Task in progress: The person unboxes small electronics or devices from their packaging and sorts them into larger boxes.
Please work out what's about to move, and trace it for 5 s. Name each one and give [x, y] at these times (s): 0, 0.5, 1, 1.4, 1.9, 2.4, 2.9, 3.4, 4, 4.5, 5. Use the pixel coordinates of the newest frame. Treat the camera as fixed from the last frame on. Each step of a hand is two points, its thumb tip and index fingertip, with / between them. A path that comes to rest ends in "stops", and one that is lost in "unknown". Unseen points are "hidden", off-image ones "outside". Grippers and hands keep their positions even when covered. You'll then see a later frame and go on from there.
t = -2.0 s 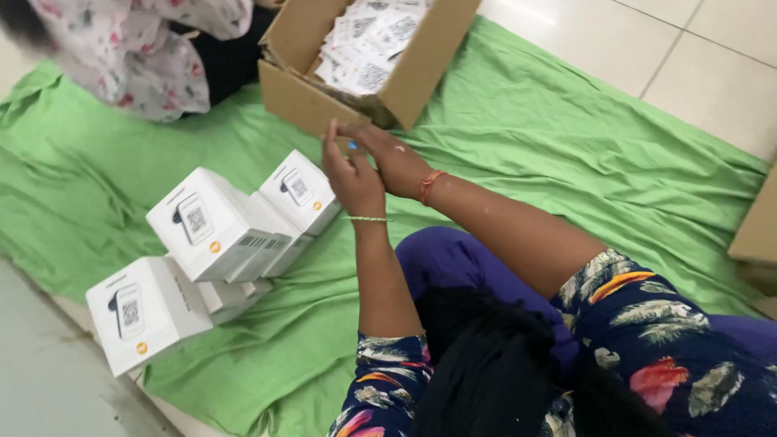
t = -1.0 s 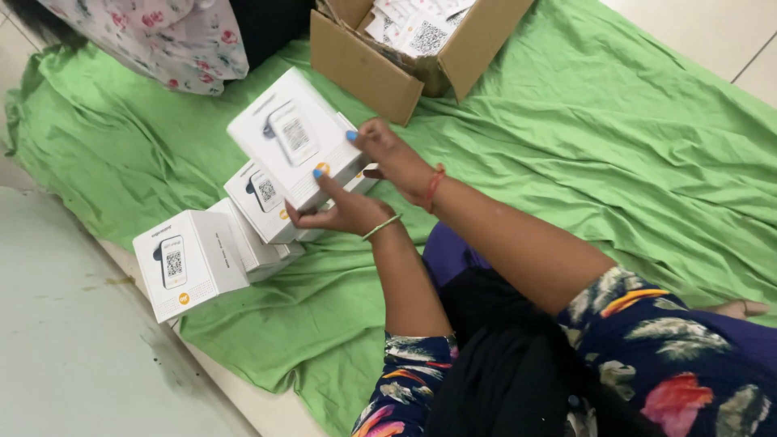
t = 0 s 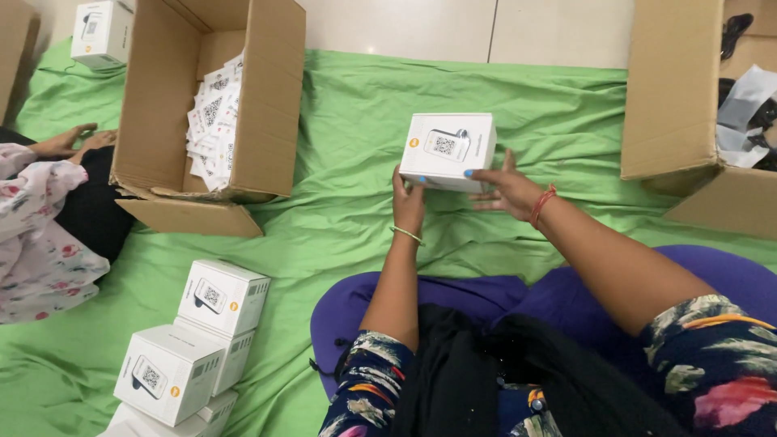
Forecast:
white product box with QR code picture: [448, 152] [452, 156] [458, 159] [460, 162] [454, 163] [447, 166] [463, 153] [463, 162] stops
left hand: [424, 179]/[406, 162] [429, 172]/[406, 156] [470, 218]/[453, 160] [469, 209]/[445, 157] [456, 188]/[454, 166] [423, 158]/[420, 142] [451, 182]/[435, 140] [453, 173]/[442, 152] [459, 176]/[442, 156] stops
right hand: [473, 176]/[511, 154] [489, 174]/[484, 181] [491, 183]/[489, 193] [495, 189]/[489, 198] [478, 166]/[468, 183] [478, 208]/[474, 206] [485, 185]/[476, 173] [479, 193]/[470, 185] [440, 179]/[439, 156] [439, 175]/[440, 153] [491, 198]/[476, 184]

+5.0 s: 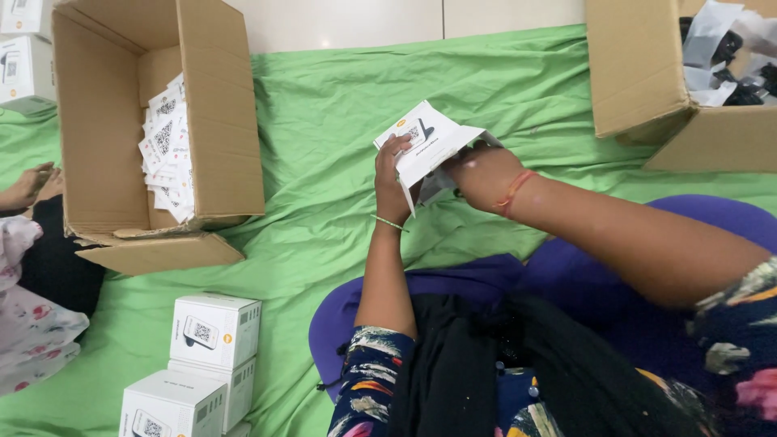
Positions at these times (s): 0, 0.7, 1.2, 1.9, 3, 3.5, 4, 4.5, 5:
white product box with QR code picture: [425, 148] [449, 159] [475, 165] [475, 165] [435, 151] [433, 134] [430, 122] [425, 117] [423, 113]
black cable with wrapped adapter: hidden [473, 112] [493, 68] hidden hidden hidden hidden hidden hidden
left hand: [427, 166]/[408, 145] [394, 195]/[424, 162] [486, 80]/[478, 64] [558, 18]/[555, 2] [441, 194]/[391, 148] [394, 143]/[389, 139] [400, 157]/[378, 123] [388, 143]/[376, 119] [386, 141]/[377, 120]
right hand: [464, 179]/[447, 167] [477, 116]/[469, 110] [497, 76]/[490, 69] [590, 2]/outside [469, 183]/[448, 126] [455, 104]/[465, 135] [465, 98]/[455, 109] [454, 103]/[458, 119] [454, 103]/[463, 115]

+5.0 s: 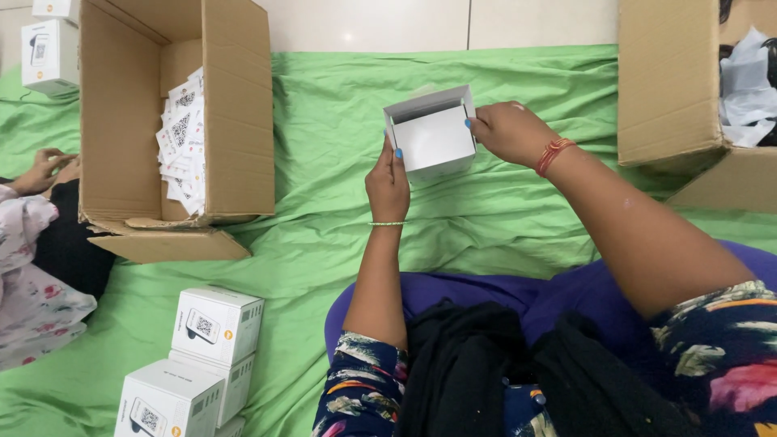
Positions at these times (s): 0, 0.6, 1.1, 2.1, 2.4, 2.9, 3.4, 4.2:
white product box with QR code picture: [432, 134] [436, 141] [443, 161] outside outside outside hidden hidden
white product box with QR code picture: [168, 402] [168, 402] [168, 402] [168, 402] [168, 402] [168, 402] [168, 402] [194, 392]
left hand: [397, 154]/[389, 132] [421, 174]/[421, 136] [397, 159]/[397, 150] [773, 120]/outside outside outside [424, 141]/[400, 126] [221, 412]/[198, 431]
right hand: [470, 121]/[479, 134] [475, 192]/[453, 116] [474, 111]/[461, 128] outside outside outside [424, 176]/[406, 141] [244, 374]/[243, 349]

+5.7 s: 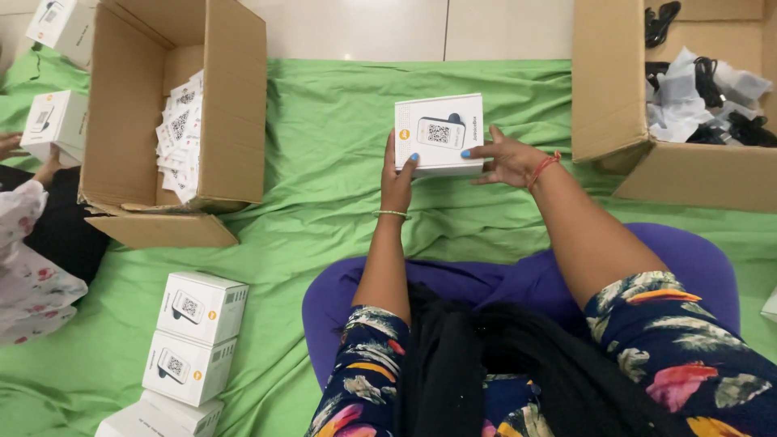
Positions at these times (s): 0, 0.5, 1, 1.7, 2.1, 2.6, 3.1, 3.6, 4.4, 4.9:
left hand: [413, 158]/[394, 131] [394, 148]/[371, 129] [447, 193]/[444, 139] [446, 194]/[445, 138] [447, 191]/[438, 133] [446, 191]/[436, 131] [443, 167]/[413, 124] [439, 168]/[424, 132] [412, 151]/[414, 121] [406, 140]/[411, 144]
right hand: [469, 155]/[486, 129] [476, 164]/[468, 162] [478, 169]/[473, 175] [482, 169]/[478, 171] [483, 157]/[478, 165] [475, 157]/[472, 168] [473, 138]/[465, 153] [465, 120]/[453, 130] [445, 165]/[431, 143] [445, 185]/[449, 173]

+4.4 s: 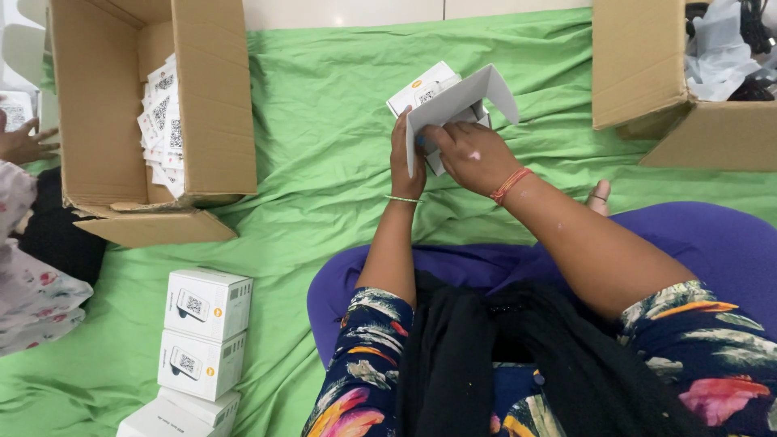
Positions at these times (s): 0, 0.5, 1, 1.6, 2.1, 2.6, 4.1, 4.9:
white product box with QR code picture: [442, 112] [441, 124] [440, 117] [442, 123] [438, 115] [446, 117] [441, 135] [441, 135]
black cable with wrapped adapter: hidden hidden hidden hidden hidden hidden [476, 188] [635, 20]
left hand: [410, 140]/[411, 108] [403, 129]/[409, 132] [407, 127]/[408, 122] [405, 122]/[408, 104] [424, 139]/[410, 104] [424, 131]/[415, 109] [401, 204]/[400, 155] outside
right hand: [446, 154]/[430, 132] [447, 173]/[450, 160] [435, 137]/[424, 127] [435, 133]/[423, 114] [457, 121]/[458, 119] [450, 150]/[440, 133] [493, 203]/[475, 168] outside/[693, 23]

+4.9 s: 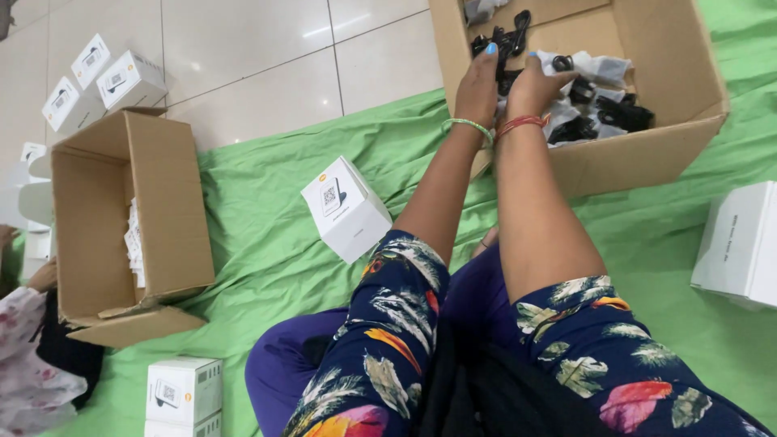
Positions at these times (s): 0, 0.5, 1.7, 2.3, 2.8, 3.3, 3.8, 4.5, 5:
white product box with QR code picture: [346, 209] [352, 218] [324, 207] [317, 200] [323, 200] [327, 199] [300, 182] outside outside
left hand: [489, 55]/[494, 52] [365, 244]/[322, 208] [311, 223]/[307, 215] [311, 221]/[305, 204] [322, 218]/[307, 199] [325, 223]/[324, 228] [277, 203]/[272, 202] outside [613, 145]/[594, 96]
right hand: [532, 57]/[577, 72] [370, 228]/[348, 189] [363, 195]/[354, 186] [356, 179]/[368, 192] [368, 190]/[374, 180] [362, 210]/[355, 189] [315, 158]/[319, 134] outside [630, 197]/[654, 155]

